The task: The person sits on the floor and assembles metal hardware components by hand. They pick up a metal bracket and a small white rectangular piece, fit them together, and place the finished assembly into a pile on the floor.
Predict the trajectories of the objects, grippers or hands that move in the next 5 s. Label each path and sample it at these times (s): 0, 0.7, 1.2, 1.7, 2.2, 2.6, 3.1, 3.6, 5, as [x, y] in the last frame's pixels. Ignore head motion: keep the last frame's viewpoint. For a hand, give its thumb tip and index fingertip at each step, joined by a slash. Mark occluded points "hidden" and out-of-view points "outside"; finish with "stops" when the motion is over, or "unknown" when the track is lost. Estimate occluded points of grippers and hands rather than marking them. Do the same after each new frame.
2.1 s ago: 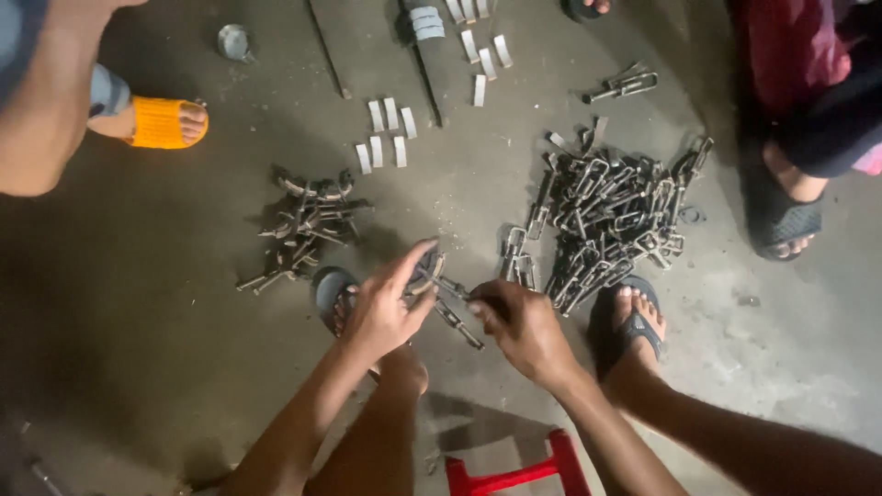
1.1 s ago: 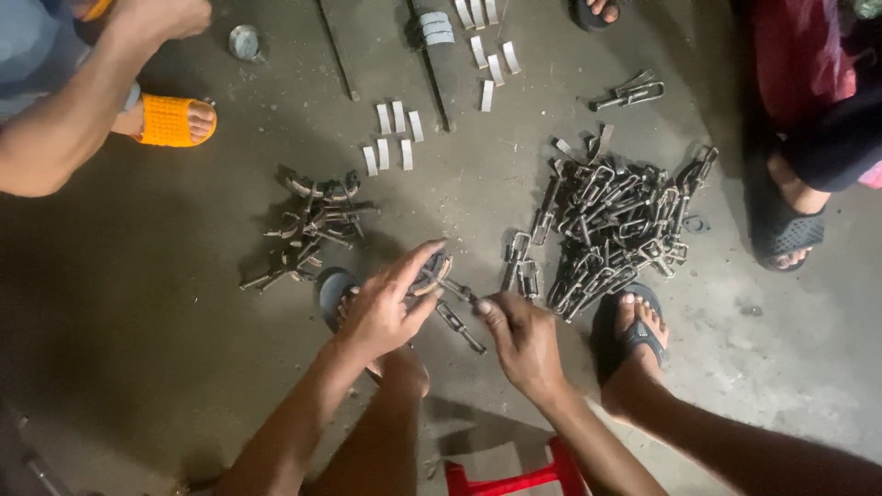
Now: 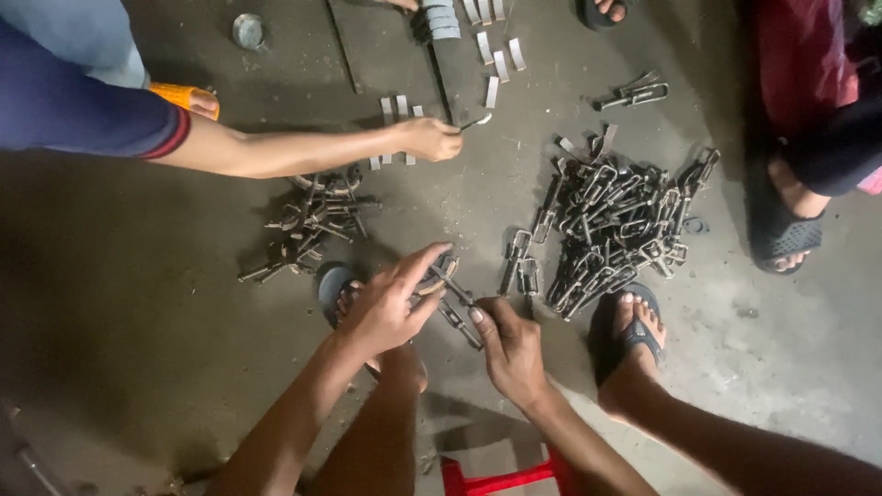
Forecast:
metal screw clamp with curved shoe: [444, 278] [438, 287] [442, 288] [445, 289] [446, 274] [440, 281] [430, 293] [434, 292] [419, 277]
metal loop clamp with bolt: [459, 324] [459, 324] [459, 324] [459, 324] [459, 324] [459, 324] [470, 323] [470, 326] [478, 310]
left hand: [437, 295]/[449, 248] [431, 303]/[437, 259] [428, 313]/[426, 258] [421, 296]/[410, 282] [420, 307]/[399, 274] [422, 323]/[422, 245] [427, 308]/[420, 261] [428, 311]/[419, 273] [424, 296]/[408, 265]
right hand: [476, 311]/[468, 313] [468, 313]/[466, 338] [481, 311]/[476, 338] [480, 309]/[482, 346] [483, 312]/[482, 330] [482, 312]/[472, 313] [466, 324]/[466, 332] [470, 316]/[466, 333] [462, 326]/[467, 298]

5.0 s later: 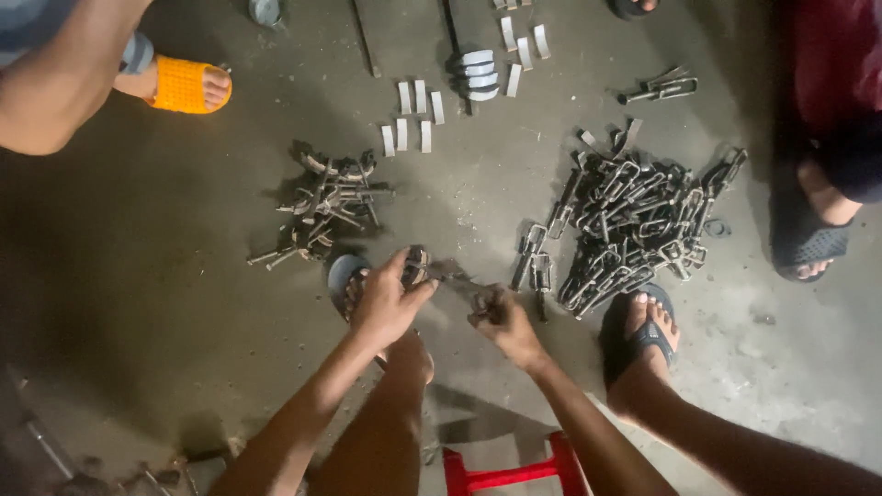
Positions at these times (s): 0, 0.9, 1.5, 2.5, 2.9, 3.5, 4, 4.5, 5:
metal screw clamp with curved shoe: [430, 273] [433, 298] [432, 283] [451, 284] [446, 285] [448, 299] [449, 297] [442, 291] [435, 286]
metal loop clamp with bolt: [488, 307] [480, 305] [492, 297] [497, 318] [502, 313] [499, 312] [504, 305] stops
left hand: [436, 293]/[420, 260] [428, 300]/[398, 279] [430, 297]/[421, 270] [448, 304]/[441, 236] [450, 305]/[436, 264] [458, 323]/[449, 314] [454, 322]/[441, 315] [449, 301]/[418, 271] [442, 304]/[428, 254]
right hand: [472, 323]/[478, 295] [449, 310]/[478, 295] [484, 276]/[485, 295] [514, 284]/[505, 309] [520, 271]/[503, 305] [471, 298]/[496, 309] [500, 282]/[496, 303] [503, 278]/[490, 307] [497, 282]/[492, 305]

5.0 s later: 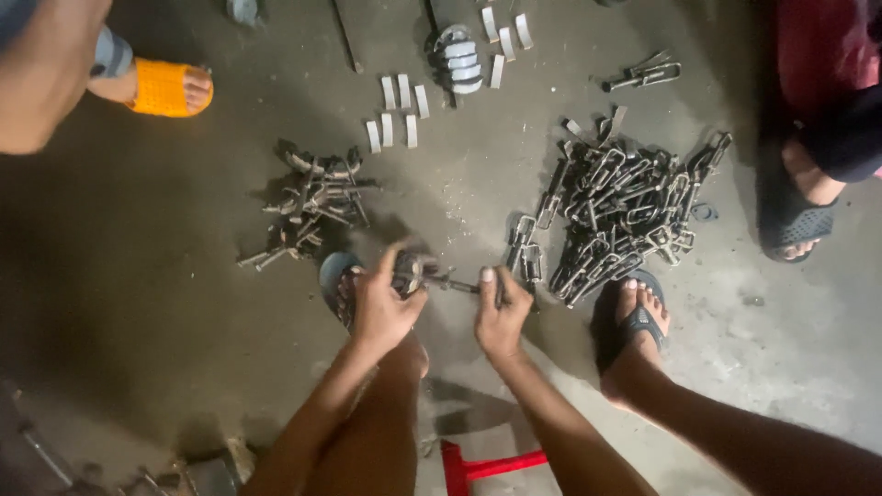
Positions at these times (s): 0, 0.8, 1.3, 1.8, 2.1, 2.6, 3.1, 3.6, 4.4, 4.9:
metal screw clamp with curved shoe: [425, 276] [428, 272] [419, 276] [401, 270] [391, 273] [332, 258] [323, 228] [304, 213] [304, 213] hidden
metal loop clamp with bolt: [499, 292] [490, 300] [478, 315] [470, 308] [459, 307] [371, 275] [343, 234] [459, 263] [470, 295] [470, 295]
left hand: [433, 293]/[417, 244] [423, 292]/[397, 195] [409, 278]/[376, 206] [400, 283]/[386, 219] [392, 284]/[375, 222] [364, 309]/[356, 283] [373, 310]/[367, 292] [380, 291]/[386, 281] [381, 291]/[389, 284] [402, 285]/[410, 283]
right hand: [488, 270]/[484, 293] [486, 285]/[480, 312] [452, 304]/[454, 315] [443, 307]/[441, 299] [429, 305]/[427, 298] [350, 271]/[357, 263] [328, 242]/[338, 230] [489, 263]/[486, 245] [645, 134]/[645, 135] [656, 158]/[656, 168]

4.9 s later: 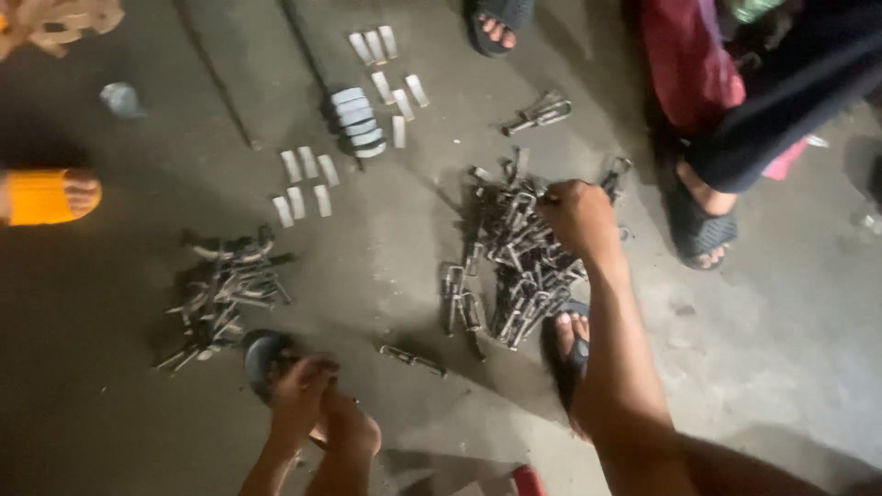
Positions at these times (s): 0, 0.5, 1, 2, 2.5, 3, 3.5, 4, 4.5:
metal loop clamp with bolt: [546, 201] [335, 312] [302, 299] [319, 320] [320, 287] [328, 280] [352, 271] [505, 237] hidden
curved metal shoe with white face: [369, 150] [369, 150] [369, 150] [363, 140] [381, 257] [371, 284] [396, 306] [427, 334] [449, 309]
left hand: [326, 370]/[335, 364] [297, 292]/[289, 321] [298, 289]/[279, 286] [327, 315]/[320, 307] [306, 292]/[299, 284] [321, 287]/[315, 279] [341, 271]/[336, 268] [476, 280]/[492, 244] [463, 254]/[447, 238]
right hand: [548, 208]/[550, 216] [362, 303]/[359, 302] [367, 300]/[357, 284] [348, 178]/[344, 162] [391, 240]/[389, 248] [379, 272]/[382, 283] [418, 298]/[425, 315] [432, 313]/[439, 324] [475, 309]/[481, 316]

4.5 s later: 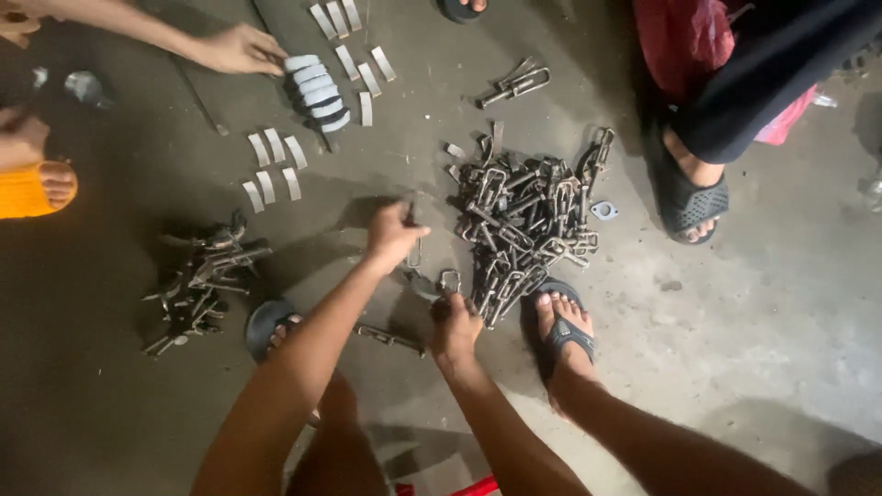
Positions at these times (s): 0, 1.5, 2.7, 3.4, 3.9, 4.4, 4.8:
metal loop clamp with bolt: [415, 240] [297, 287] [361, 258] hidden hidden hidden hidden
metal loop clamp with bolt: hidden hidden hidden hidden [512, 296] [320, 265] [275, 280]
curved metal shoe with white face: [426, 288] [329, 295] [425, 251] [569, 243] [533, 238] [360, 266] [312, 286]
left hand: [433, 232]/[418, 216] [297, 269]/[286, 265] [359, 243]/[346, 241] [493, 325]/[497, 326] [515, 311]/[530, 308] [285, 250]/[284, 258] [253, 273]/[252, 271]
right hand: [447, 288]/[457, 294] [346, 303]/[351, 295] [445, 259]/[445, 248] [585, 258]/[585, 267] [543, 253]/[545, 261] [393, 269]/[394, 268] [346, 286]/[353, 288]

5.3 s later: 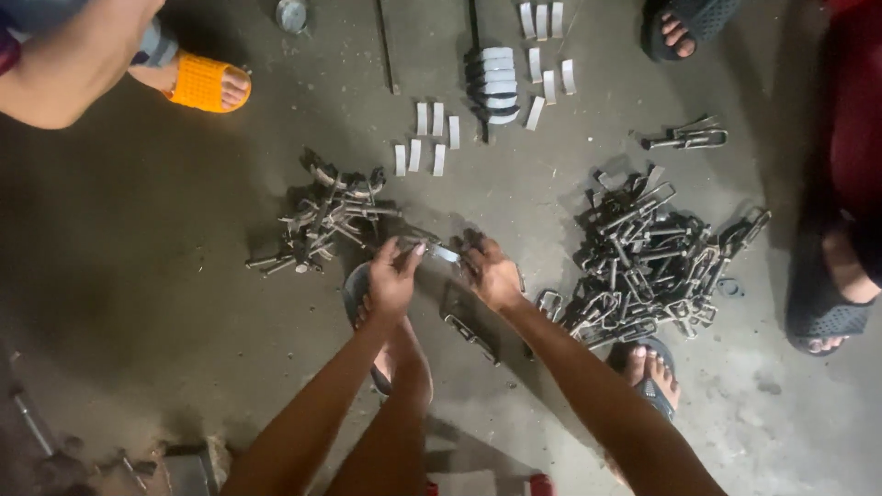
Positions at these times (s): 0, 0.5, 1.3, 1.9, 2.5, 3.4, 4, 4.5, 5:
small white rectangular pad: [438, 160] [438, 160] [437, 158] [461, 263] [444, 253] stops
curved gray metal strip: hidden hidden hidden hidden hidden hidden [461, 256] [442, 249] [437, 247]
right hand: [462, 267]/[467, 257] [459, 267]/[465, 262] [432, 192]/[456, 167] [463, 268]/[461, 276] [454, 254]/[455, 263] [591, 201]/[602, 201] [464, 273]/[466, 262] [454, 280]/[459, 270] [445, 269]/[454, 260]

